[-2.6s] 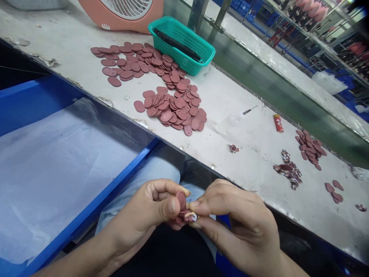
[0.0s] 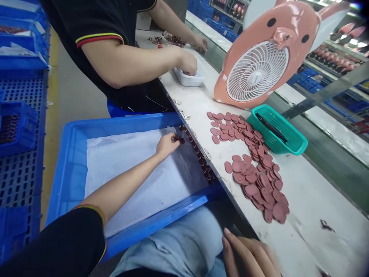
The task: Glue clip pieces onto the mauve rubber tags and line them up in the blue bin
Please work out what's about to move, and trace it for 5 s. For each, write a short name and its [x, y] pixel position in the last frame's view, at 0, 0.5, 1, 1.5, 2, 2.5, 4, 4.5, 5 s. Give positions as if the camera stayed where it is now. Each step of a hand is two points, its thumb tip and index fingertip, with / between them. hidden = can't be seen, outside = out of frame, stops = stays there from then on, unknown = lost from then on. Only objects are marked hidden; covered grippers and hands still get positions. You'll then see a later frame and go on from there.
mauve oval rubber tag: [228, 167] [228, 167] [228, 167] [226, 175] [243, 233] outside outside outside outside
translucent needle-tip glue bottle: [314, 233] [314, 233] [314, 233] [326, 234] outside outside outside outside outside
left hand: [181, 139]/[179, 138] [185, 132]/[183, 130] [180, 123]/[176, 116] [222, 183]/[227, 181] [252, 234]/[245, 235] outside outside outside outside

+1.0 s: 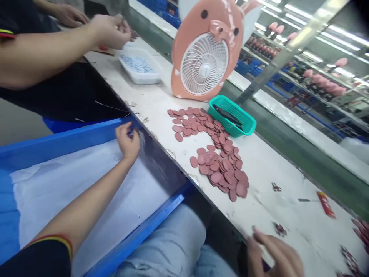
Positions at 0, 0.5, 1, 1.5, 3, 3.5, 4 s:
mauve oval rubber tag: [194, 162] [195, 171] [210, 226] outside outside stops
translucent needle-tip glue bottle: [278, 202] [277, 198] [270, 264] outside outside outside outside
left hand: [143, 127]/[137, 121] [191, 181]/[196, 177] [216, 226]/[212, 229] outside outside/[240, 271] outside/[242, 268] outside/[244, 269]
right hand: [249, 233]/[251, 232] [269, 197]/[279, 192] [258, 267]/[260, 233] outside/[242, 253] outside outside outside

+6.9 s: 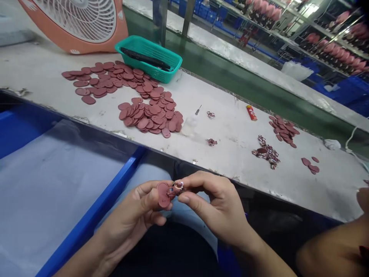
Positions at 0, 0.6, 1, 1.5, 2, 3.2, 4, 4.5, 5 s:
mauve oval rubber tag: [164, 195] [165, 196] [163, 192] [163, 190] [161, 191] [155, 200] [156, 194] [159, 193] [157, 189]
small maroon and white clip piece: [176, 189] [170, 195] [163, 186] [159, 182] [156, 184] hidden [134, 193] [141, 198] [142, 191]
left hand: [162, 188]/[172, 190] [164, 187]/[170, 195] [161, 184]/[169, 191] [161, 183]/[166, 189] [159, 184]/[165, 187] [156, 202]/[163, 193] [153, 186]/[162, 196] [159, 191]/[165, 191] [158, 191]/[157, 186]
right hand: [177, 197]/[175, 188] [176, 200]/[172, 195] [172, 197]/[168, 194] [169, 193]/[166, 191] [169, 194]/[166, 193] [170, 220]/[156, 214] [163, 210]/[156, 188] [165, 203]/[161, 197] [162, 198]/[159, 194]

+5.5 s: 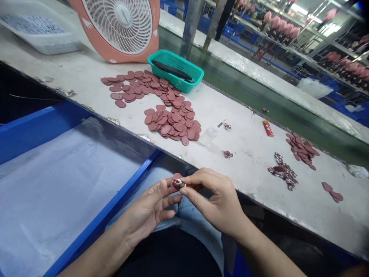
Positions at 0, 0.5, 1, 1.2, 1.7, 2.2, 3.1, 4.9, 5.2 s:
mauve oval rubber tag: [176, 182] [145, 168] [105, 135] [107, 126] hidden hidden hidden hidden hidden
small maroon and white clip piece: [179, 183] [137, 177] [96, 138] [102, 128] hidden hidden hidden hidden hidden
translucent needle-tip glue bottle: [209, 137] [209, 137] [209, 137] [209, 137] [209, 137] [209, 137] [219, 147] [228, 226] [224, 222]
left hand: [169, 182]/[176, 182] [149, 178]/[144, 183] [104, 134]/[104, 133] [109, 124]/[107, 122] [115, 123]/[111, 121] [101, 119]/[96, 117] [150, 150]/[157, 146] [161, 201]/[167, 184] [163, 201]/[169, 184]
right hand: [182, 188]/[180, 185] [148, 182]/[140, 178] [148, 186]/[139, 185] [154, 183]/[147, 182] [158, 180]/[154, 180] [186, 170]/[180, 167] [214, 154]/[216, 148] [222, 247]/[214, 206] [227, 231]/[220, 201]

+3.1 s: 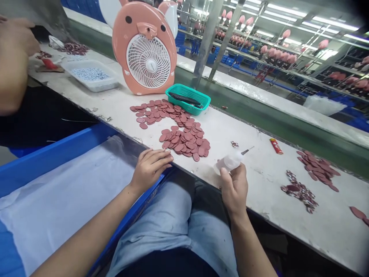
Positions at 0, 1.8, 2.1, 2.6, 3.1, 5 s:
translucent needle-tip glue bottle: [229, 162] [242, 236] [237, 229] [237, 229] [234, 225] [225, 156]
left hand: [167, 163]/[173, 160] [181, 207]/[185, 194] stops
right hand: [224, 169]/[226, 163] [238, 255]/[227, 219] [241, 238]/[233, 212] [242, 239]/[232, 213] [236, 228]/[229, 208] [234, 113]/[234, 113]

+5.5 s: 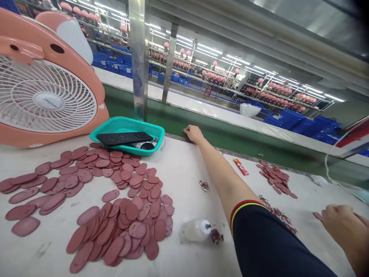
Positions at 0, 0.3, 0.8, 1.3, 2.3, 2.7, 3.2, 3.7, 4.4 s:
small maroon and white clip piece: [186, 131] [233, 141] hidden hidden hidden hidden hidden hidden hidden
right hand: [183, 128]/[185, 126] [227, 137]/[223, 137] unknown

